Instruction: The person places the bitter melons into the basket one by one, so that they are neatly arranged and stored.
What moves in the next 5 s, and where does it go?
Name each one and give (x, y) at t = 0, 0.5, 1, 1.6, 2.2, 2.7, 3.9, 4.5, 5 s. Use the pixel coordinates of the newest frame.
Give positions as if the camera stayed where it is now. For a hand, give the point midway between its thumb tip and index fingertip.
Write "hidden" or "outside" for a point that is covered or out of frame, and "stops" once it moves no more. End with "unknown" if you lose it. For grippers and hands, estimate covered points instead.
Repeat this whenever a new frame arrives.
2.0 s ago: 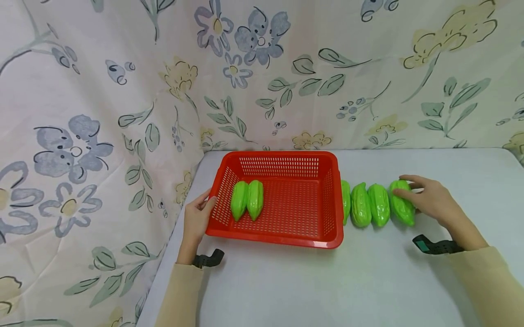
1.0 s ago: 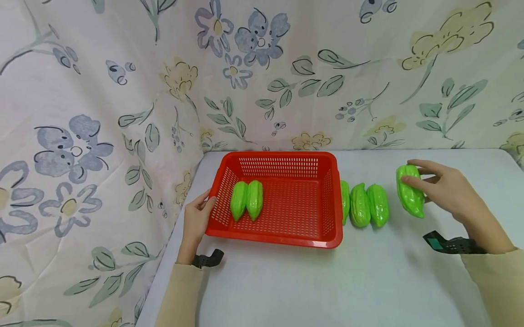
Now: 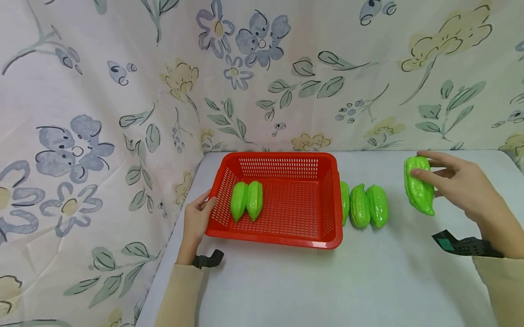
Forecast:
green bitter melon: (419, 184) (398, 186) (364, 184) (326, 182) (300, 178) (281, 179) (268, 190) (270, 197) (272, 199)
right hand: (416, 163) (394, 166) (359, 166) (320, 165) (294, 163) (275, 164) (263, 179) (265, 189) (265, 191)

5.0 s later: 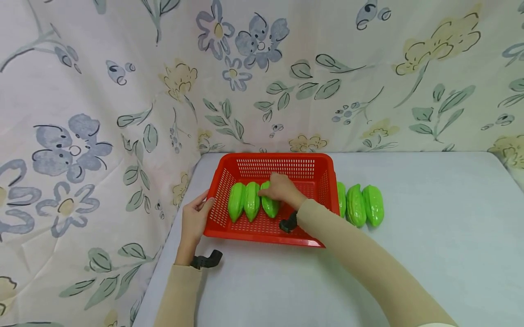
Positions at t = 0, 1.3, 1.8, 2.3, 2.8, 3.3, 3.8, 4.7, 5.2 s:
right hand: (263, 191) (271, 171) (271, 175) (276, 175) (295, 169) (324, 165) (360, 163) (379, 171) (370, 186)

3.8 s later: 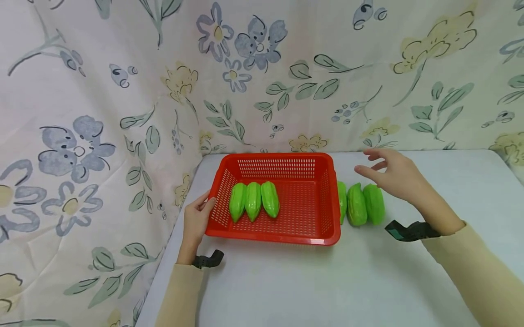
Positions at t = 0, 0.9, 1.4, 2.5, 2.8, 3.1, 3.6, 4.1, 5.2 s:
green bitter melon: (374, 204) (374, 204) (374, 204) (373, 204) (373, 204) (373, 204) (375, 203) (382, 192) (387, 172)
right hand: (360, 161) (379, 170) (370, 185) (366, 191) (367, 192) (367, 192) (369, 190) (376, 178) (379, 155)

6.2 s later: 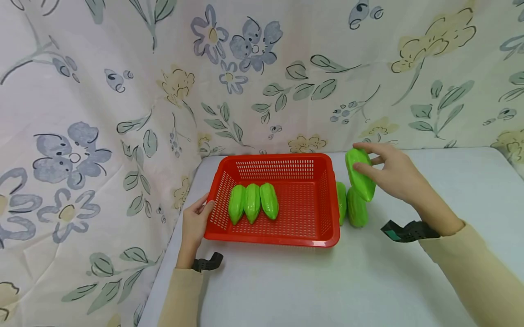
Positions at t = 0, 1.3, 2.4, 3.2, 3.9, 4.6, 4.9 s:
green bitter melon: (360, 174) (291, 184) (283, 192) (282, 198) stops
right hand: (354, 156) (285, 169) (277, 179) (276, 187) (271, 179) (272, 172) (276, 170)

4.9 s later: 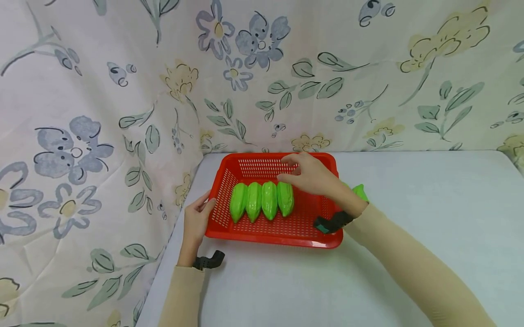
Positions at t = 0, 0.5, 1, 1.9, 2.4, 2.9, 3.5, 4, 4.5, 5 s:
green bitter melon: (360, 193) (360, 193) (360, 193) (360, 193) (360, 193) (360, 193) (358, 208) (360, 209) (367, 201) (375, 189)
right hand: (280, 170) (283, 170) (297, 170) (344, 167) (358, 171) (352, 192) (351, 197) (353, 195) (356, 187) (362, 173)

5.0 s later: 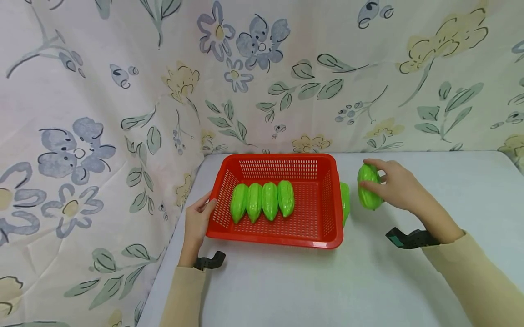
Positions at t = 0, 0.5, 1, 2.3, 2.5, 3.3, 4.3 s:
green bitter melon: (369, 186) (366, 185) (341, 182) (301, 186) (301, 187) (302, 199) (303, 201)
right hand: (362, 174) (359, 172) (334, 168) (293, 174) (293, 175) (292, 189) (293, 188)

